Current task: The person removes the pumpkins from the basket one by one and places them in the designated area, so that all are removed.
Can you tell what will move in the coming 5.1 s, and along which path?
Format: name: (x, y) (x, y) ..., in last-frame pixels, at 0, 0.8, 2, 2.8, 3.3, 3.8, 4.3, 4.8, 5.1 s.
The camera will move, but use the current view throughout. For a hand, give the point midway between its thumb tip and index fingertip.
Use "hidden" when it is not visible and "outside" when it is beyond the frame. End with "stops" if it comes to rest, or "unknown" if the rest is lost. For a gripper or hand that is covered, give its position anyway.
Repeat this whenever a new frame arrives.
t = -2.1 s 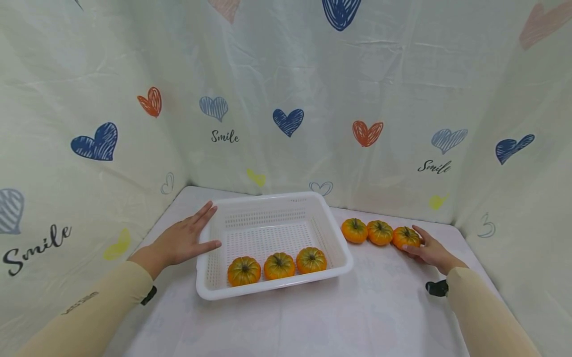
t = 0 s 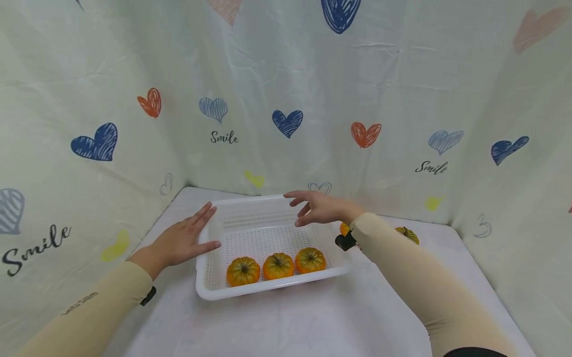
small orange pumpkin: (279, 267) (279, 267) (272, 250) (271, 251) (272, 239) (278, 228) (301, 212) (332, 209) (347, 215)
right hand: (285, 212) (272, 258) (269, 248) (266, 252) (269, 241) (273, 230) (297, 213) (329, 210) (346, 215)

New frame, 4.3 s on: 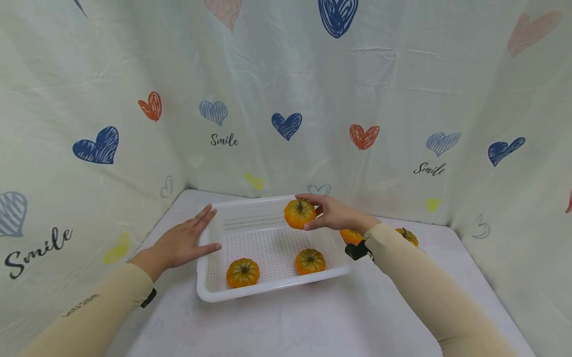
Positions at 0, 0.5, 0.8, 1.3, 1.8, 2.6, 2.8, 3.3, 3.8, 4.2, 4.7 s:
small orange pumpkin: (300, 213) (331, 210) (347, 216) (363, 236) (361, 258) stops
right hand: (297, 214) (328, 211) (345, 216) (362, 237) (360, 259) (358, 257) (357, 257) (358, 257) (359, 256) (360, 256) (375, 243)

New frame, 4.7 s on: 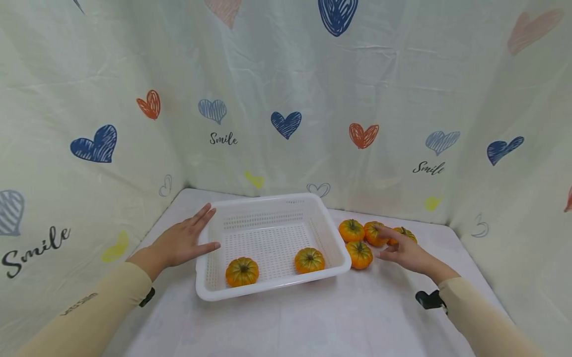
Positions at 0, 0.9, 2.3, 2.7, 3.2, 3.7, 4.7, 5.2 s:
small orange pumpkin: (242, 272) (242, 272) (242, 272) (240, 271) (239, 270) (237, 269) (238, 265) (244, 253)
right hand: (374, 242) (303, 210) (239, 262) (237, 268) (236, 270) (235, 267) (234, 264) (238, 254)

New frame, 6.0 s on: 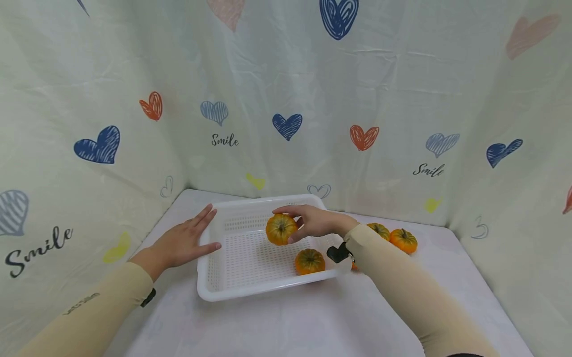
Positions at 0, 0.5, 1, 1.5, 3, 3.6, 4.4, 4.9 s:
small orange pumpkin: (282, 229) (307, 224) (334, 223) (357, 228) (389, 252) (387, 259) stops
right hand: (277, 230) (304, 224) (332, 223) (358, 227) (389, 253) (387, 259) stops

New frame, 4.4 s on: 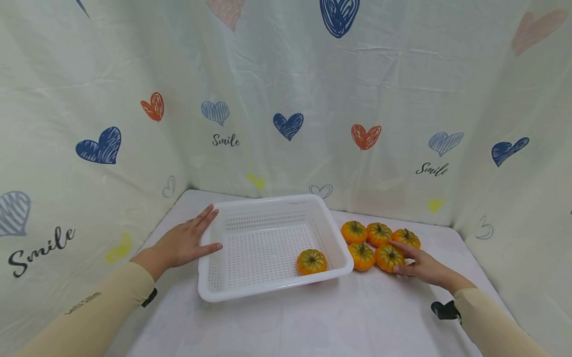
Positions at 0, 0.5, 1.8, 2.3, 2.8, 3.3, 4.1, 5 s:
small orange pumpkin: (311, 263) (311, 263) (311, 263) (311, 263) (311, 263) (307, 263) (276, 249) (271, 248)
right hand: (391, 258) (391, 259) (338, 213) (300, 235) (301, 253) (299, 259) (272, 246) (268, 248)

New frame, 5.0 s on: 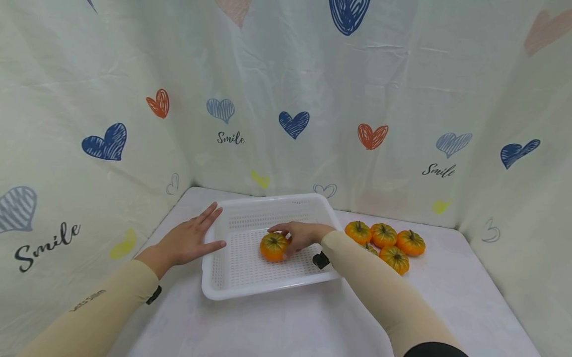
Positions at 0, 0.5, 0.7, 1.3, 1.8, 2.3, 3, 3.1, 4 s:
small orange pumpkin: (274, 247) (273, 248) (271, 248) (270, 247) (270, 247) (271, 245) (276, 239) (278, 238) (291, 230)
right hand: (271, 248) (269, 248) (268, 247) (267, 248) (266, 248) (268, 246) (272, 240) (274, 239) (288, 230)

